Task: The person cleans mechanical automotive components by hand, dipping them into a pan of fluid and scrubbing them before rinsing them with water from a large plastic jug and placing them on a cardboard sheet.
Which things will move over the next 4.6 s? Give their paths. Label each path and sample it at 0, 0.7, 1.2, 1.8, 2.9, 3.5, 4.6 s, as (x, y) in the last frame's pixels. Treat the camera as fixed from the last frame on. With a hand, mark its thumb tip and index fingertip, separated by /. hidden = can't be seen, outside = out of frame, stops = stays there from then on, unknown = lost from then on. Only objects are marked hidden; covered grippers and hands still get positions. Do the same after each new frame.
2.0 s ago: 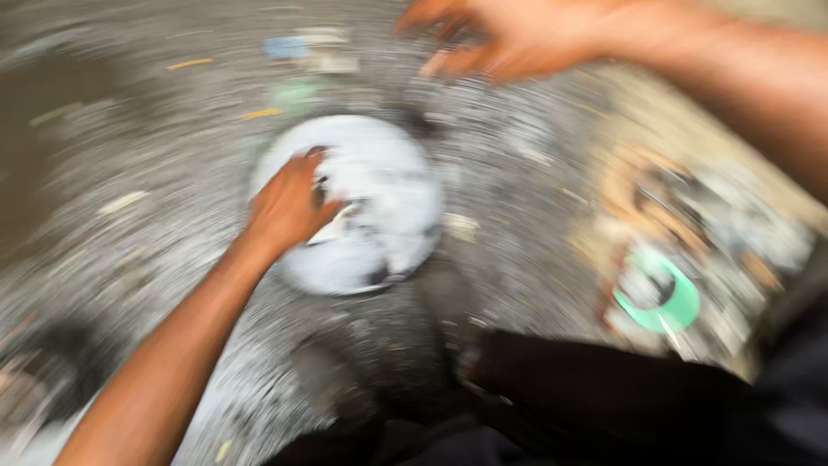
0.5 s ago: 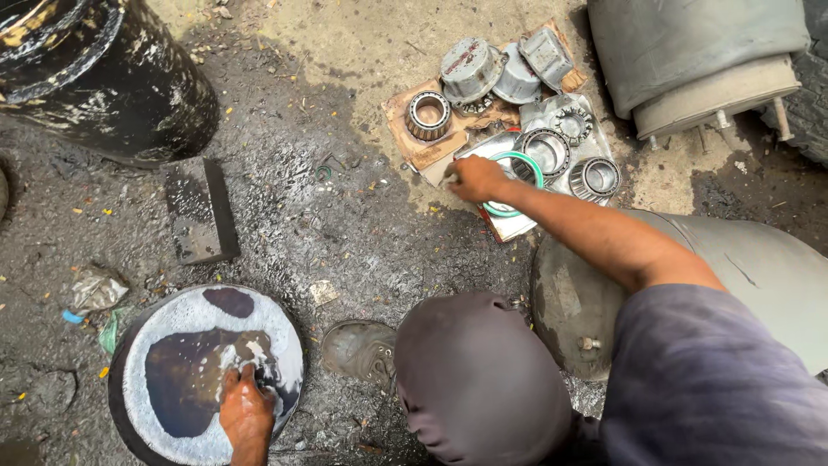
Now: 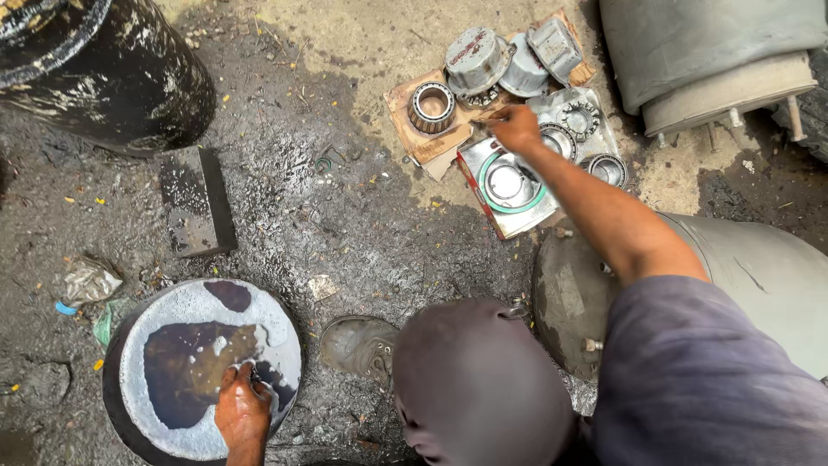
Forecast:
left hand: (256, 386)/(248, 364) (244, 397)/(236, 373) (246, 397)/(238, 372) (251, 403)/(240, 376) (208, 416)/(176, 414) (257, 402)/(230, 396) (267, 423)/(242, 383)
right hand: (490, 124)/(492, 121) (547, 143)/(552, 130) (538, 168)/(544, 149) (546, 163)/(543, 157) (260, 371)/(208, 380) (234, 395)/(236, 395) (241, 453)/(240, 448)

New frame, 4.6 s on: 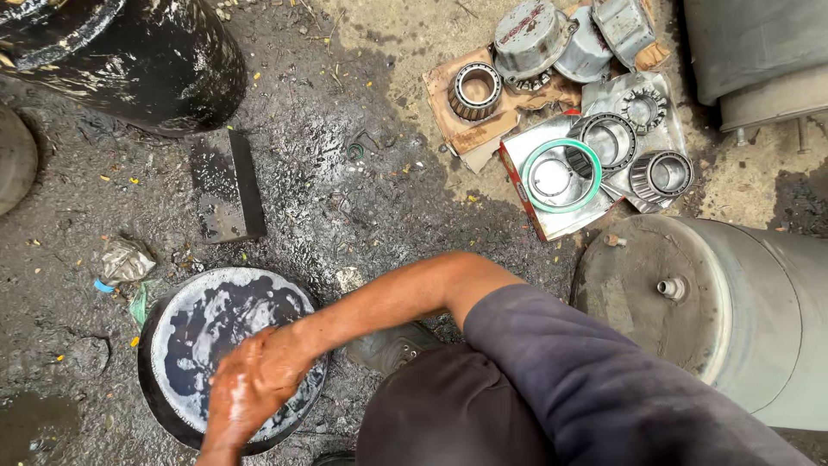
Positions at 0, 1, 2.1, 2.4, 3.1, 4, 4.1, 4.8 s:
grey hub cap with red lettering: (532, 39) (532, 39) (265, 243) (232, 370) (223, 419) (190, 389) (191, 385) (184, 426)
dark scrubbing rag: hidden hidden hidden (240, 379) (182, 356) (231, 397) (237, 408) hidden
left hand: (289, 380)/(267, 340) (253, 352)/(230, 348) (261, 357)/(233, 355) (245, 384)/(231, 376) (186, 362)/(202, 357) (239, 404)/(231, 403) (237, 401)/(242, 395) (172, 436)/(183, 414)
right hand: (266, 405)/(265, 399) (520, 67)/(527, 73) (306, 190)/(302, 193) (247, 326)/(255, 326) (218, 360)/(222, 364) (199, 320)/(200, 330) (196, 314)/(195, 328) (273, 404)/(227, 386)

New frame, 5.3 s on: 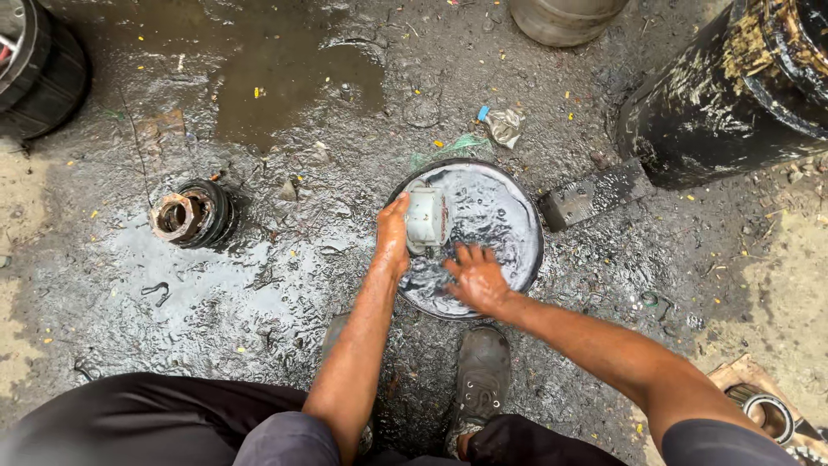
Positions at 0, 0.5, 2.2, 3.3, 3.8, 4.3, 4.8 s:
grey hub cap with red lettering: (426, 221) (433, 226) (432, 215) (455, 235) (423, 230) (425, 230) (433, 233)
dark scrubbing rag: hidden (478, 246) hidden (457, 254) (459, 243) (460, 231) (461, 219)
left hand: (403, 194)/(419, 195) (413, 198)/(431, 202) (428, 183)/(442, 193) (463, 205)/(453, 206) (416, 209)/(413, 202) (396, 208)/(420, 205) (417, 210)/(432, 207)
right hand: (450, 284)/(448, 257) (485, 253)/(468, 241) (427, 238)/(442, 209) (481, 212)/(465, 228) (483, 224)/(496, 222) (457, 286)/(464, 251) (464, 222)/(475, 203)

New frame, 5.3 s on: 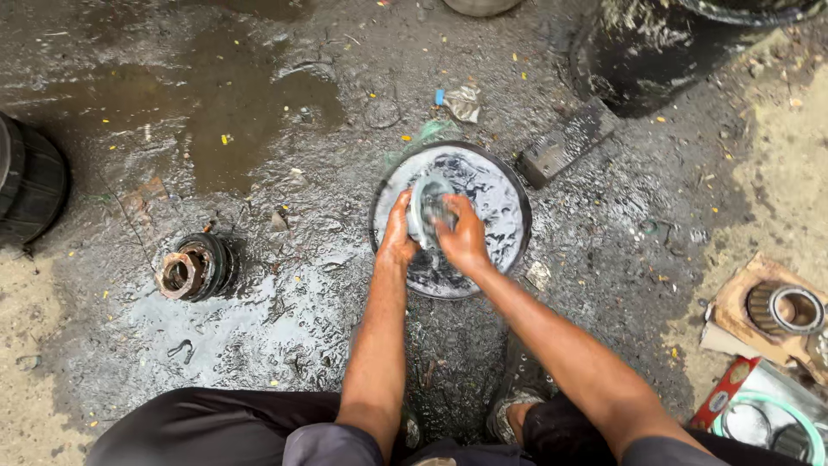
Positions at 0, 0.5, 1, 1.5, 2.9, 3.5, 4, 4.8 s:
dark scrubbing rag: (441, 211) (438, 224) (443, 222) hidden (423, 200) (435, 209) (431, 227) (446, 200)
left hand: (408, 192)/(423, 189) (413, 188)/(427, 188) (426, 189)/(436, 190) (446, 205)/(439, 178) (395, 199)/(412, 195) (417, 188)/(429, 194) (417, 191)/(427, 193) (429, 184)/(433, 200)
right hand: (437, 219)/(438, 201) (443, 236)/(429, 223) (446, 224)/(438, 203) (430, 237)/(423, 226) (418, 208)/(428, 192) (443, 218)/(431, 198) (434, 230)/(432, 212) (452, 208)/(448, 197)

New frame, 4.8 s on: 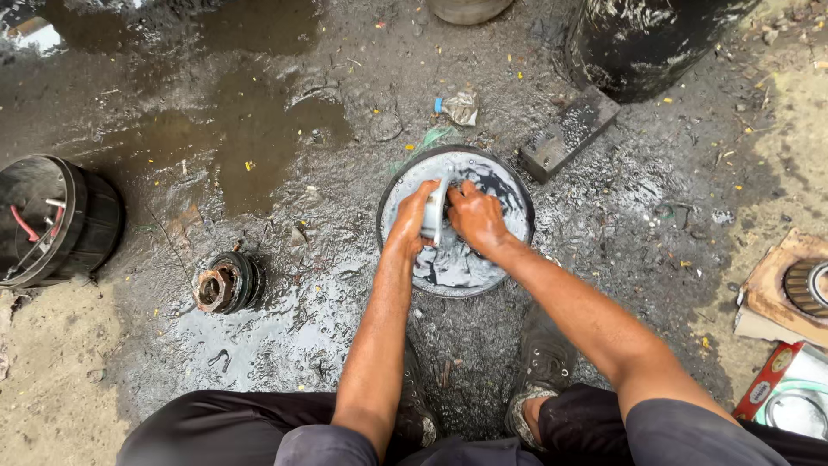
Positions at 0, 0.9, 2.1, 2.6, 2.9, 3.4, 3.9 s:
grey hub cap with red lettering: (436, 211) (433, 211) (443, 215) (428, 209) (427, 208) (439, 214) (455, 216)
dark scrubbing rag: (454, 197) (435, 206) hidden hidden hidden (442, 184) (407, 190)
left hand: (434, 182)/(441, 198) (410, 189)/(424, 190) (445, 209)/(440, 178) (395, 195)/(412, 188) (396, 194)/(417, 188) (421, 192)/(427, 194) (436, 190)/(432, 198)
right hand: (460, 205)/(456, 194) (443, 216)/(431, 192) (449, 230)/(440, 220) (473, 243)/(460, 223) (480, 230)/(466, 219) (443, 180)/(447, 178) (415, 204)/(414, 193)

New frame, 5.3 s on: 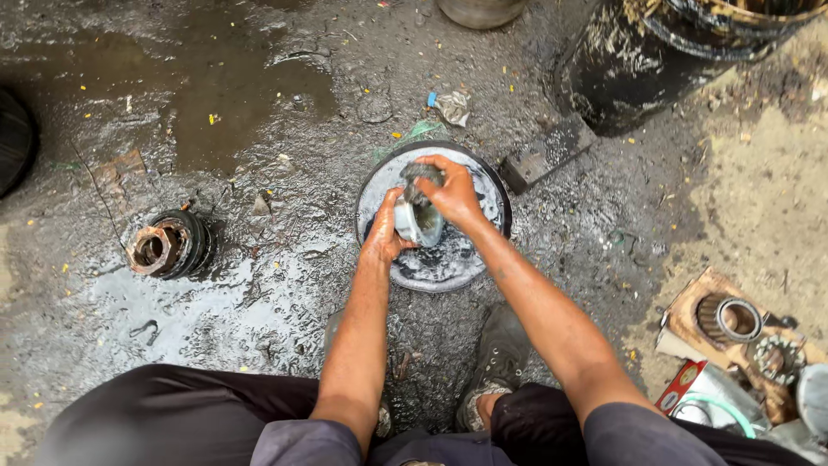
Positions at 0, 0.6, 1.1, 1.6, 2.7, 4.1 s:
grey hub cap with red lettering: (419, 219) (435, 205) (443, 193) (476, 154) (458, 185) (783, 376)
dark scrubbing rag: (420, 181) hidden hidden (426, 224) stops
left hand: (398, 188)/(414, 198) (445, 208)/(426, 172) (476, 215)/(462, 164) (436, 145)/(430, 117) (434, 159)/(423, 152) (435, 181)/(432, 179)
right hand: (419, 185)/(418, 166) (432, 243)/(433, 223) (467, 172)/(466, 177) (498, 161)/(501, 164) (480, 207)/(477, 194) (800, 411)/(779, 411)

